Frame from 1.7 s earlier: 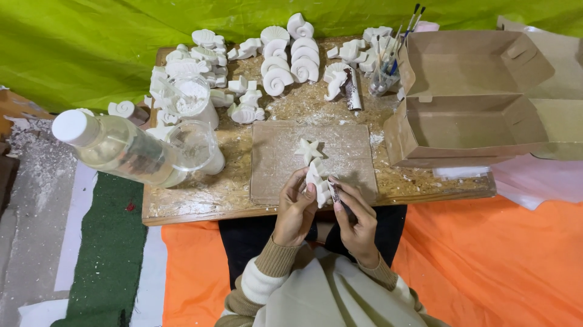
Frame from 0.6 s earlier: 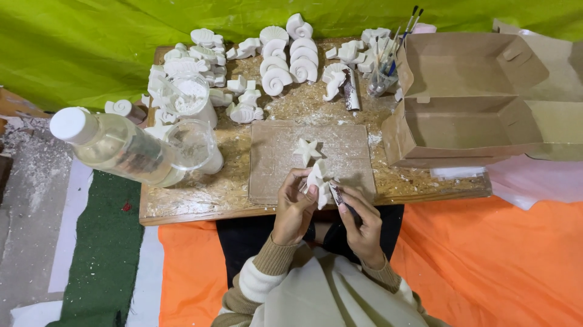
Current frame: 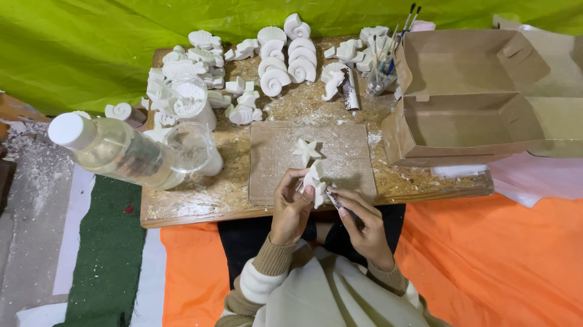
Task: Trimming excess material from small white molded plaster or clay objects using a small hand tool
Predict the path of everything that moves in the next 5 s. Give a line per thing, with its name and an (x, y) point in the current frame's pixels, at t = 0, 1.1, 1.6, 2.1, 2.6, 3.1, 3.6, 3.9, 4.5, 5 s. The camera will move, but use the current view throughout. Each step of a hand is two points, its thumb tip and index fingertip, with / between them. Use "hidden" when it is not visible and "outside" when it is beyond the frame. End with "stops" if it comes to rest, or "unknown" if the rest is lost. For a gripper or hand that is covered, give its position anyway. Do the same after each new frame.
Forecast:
white plaster seahorse: (315, 183) (313, 182) (311, 179) (309, 178) (306, 176) (303, 175) (312, 181) (315, 181) (317, 182) (316, 173)
dark folded sandpaper strip: (335, 200) (334, 200) (332, 198) (332, 199) (333, 201) (348, 196) (351, 164) (350, 163) (350, 157) (354, 159)
left hand: (311, 182)/(313, 174) (305, 178)/(311, 172) (300, 178)/(306, 167) (302, 176)/(306, 164) (298, 174)/(304, 166) (295, 172)/(298, 162) (303, 177)/(306, 173) (306, 178)/(308, 173) (308, 178)/(310, 175) (307, 177)/(303, 171)
right hand: (340, 207)/(332, 199) (342, 207)/(332, 199) (333, 208)/(327, 197) (337, 207)/(329, 197) (338, 208)/(327, 200) (351, 206)/(343, 194) (343, 175)/(357, 153) (336, 179)/(352, 154) (337, 176)/(354, 144) (351, 177)/(366, 151)

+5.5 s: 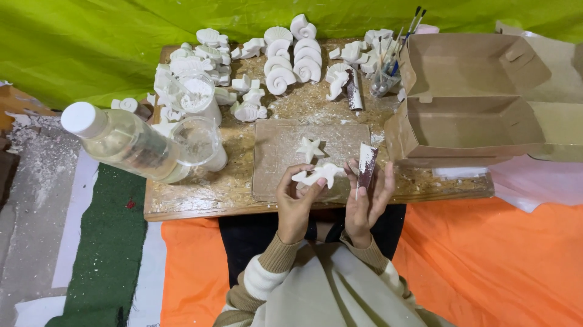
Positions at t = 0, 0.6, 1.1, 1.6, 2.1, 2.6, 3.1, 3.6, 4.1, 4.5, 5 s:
dark folded sandpaper strip: (366, 168) (366, 172) (340, 182) (347, 179) (356, 178) (343, 181) (337, 179) (337, 179) (336, 182) (347, 178) (343, 177)
left hand: (323, 179)/(312, 166) (307, 173)/(309, 159) (315, 179)/(311, 161) (316, 179)/(308, 161) (313, 179)/(303, 160) (314, 181)/(303, 160) (319, 184)/(306, 163) (324, 185)/(311, 164) (326, 186)/(313, 167) (312, 181)/(304, 163) (314, 182)/(304, 163)
right hand: (361, 186)/(389, 162) (357, 191)/(384, 169) (341, 200)/(360, 183) (349, 190)/(382, 174) (349, 196)/(355, 178) (347, 194)/(331, 185) (349, 194)/(327, 183) (348, 191)/(330, 184) (340, 195)/(329, 194) (359, 193)/(337, 182) (353, 189)/(333, 181)

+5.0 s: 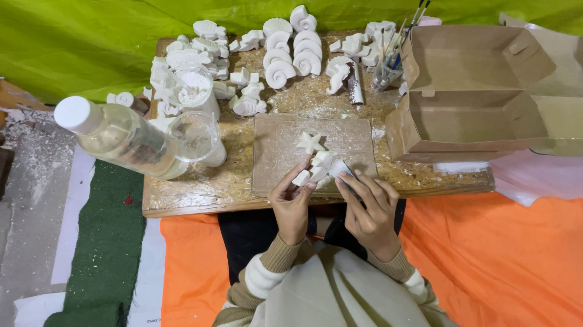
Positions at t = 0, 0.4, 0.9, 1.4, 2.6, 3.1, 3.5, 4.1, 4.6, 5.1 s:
dark folded sandpaper strip: (343, 174) (338, 176) (338, 175) (337, 174) (334, 177) (366, 163) (349, 170) (355, 164) (339, 170) (365, 163)
right hand: (354, 186)/(334, 178) (347, 187)/(331, 183) (348, 186)/(331, 182) (347, 187)/(327, 182) (346, 193)/(325, 184) (360, 181)/(353, 164) (349, 185)/(338, 173) (358, 183)/(345, 167) (348, 186)/(331, 172) (360, 180)/(356, 162)

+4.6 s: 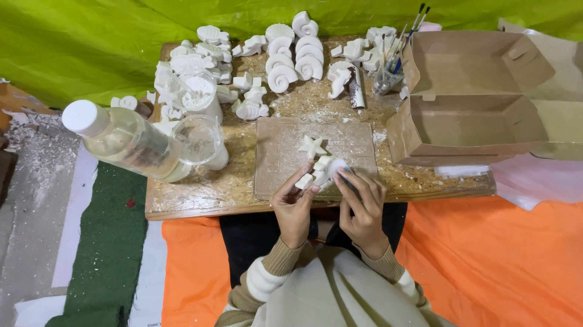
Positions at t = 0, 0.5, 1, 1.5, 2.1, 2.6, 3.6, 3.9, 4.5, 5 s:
white plaster seahorse: (317, 173) (319, 171) (322, 180) (322, 177) (275, 146) stops
dark folded sandpaper strip: (341, 173) (366, 165) (356, 161) (355, 156) (357, 150) stops
white plaster starfish: (312, 146) (312, 146) (312, 146) (312, 146) (312, 146) (312, 146) (309, 144) (305, 145) (301, 146) (297, 147)
left hand: (321, 184)/(307, 164) (310, 179)/(305, 163) (322, 180)/(311, 177) (307, 173)/(310, 175) (270, 149)/(268, 140) (271, 159)/(261, 149) (307, 155)/(300, 134) (304, 156)/(299, 135) (309, 153)/(301, 134) (264, 55)/(263, 41)
right hand: (350, 188)/(333, 174) (362, 182)/(358, 164) (335, 176)/(356, 150) (348, 167)/(358, 146) (347, 162)/(349, 148) (351, 162)/(353, 150) (351, 162)/(352, 148) (351, 161)/(353, 148) (351, 160)/(352, 148) (347, 164)/(351, 151)

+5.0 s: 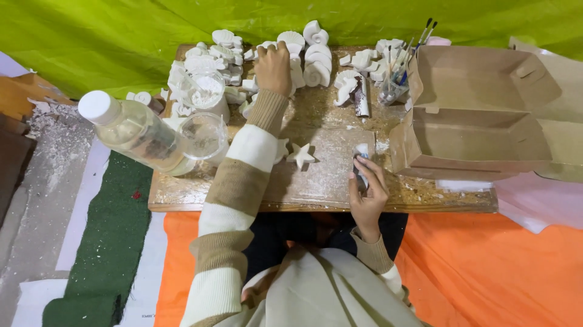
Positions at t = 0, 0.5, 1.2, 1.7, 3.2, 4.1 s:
white plaster spiral shell: (294, 80) (294, 80) (292, 86) (294, 73) (285, 51) (328, 144)
left hand: (277, 64)/(277, 51) (278, 67)/(273, 61) (292, 89)/(280, 69) (293, 83)/(283, 53) (286, 56)/(278, 44) (333, 138)/(328, 129)

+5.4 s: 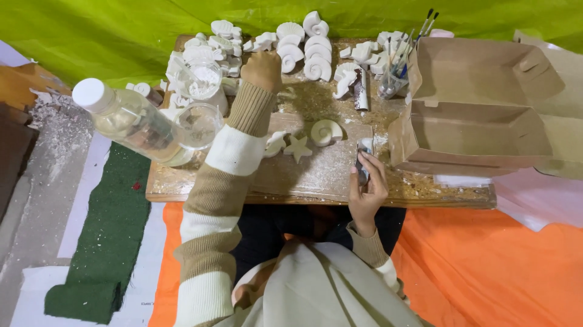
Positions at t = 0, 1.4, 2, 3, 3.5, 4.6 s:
left hand: (273, 78)/(266, 71) (274, 73)/(269, 67) (272, 68)/(267, 54) (248, 55)/(254, 46) (251, 54)/(250, 32) (264, 59)/(263, 58)

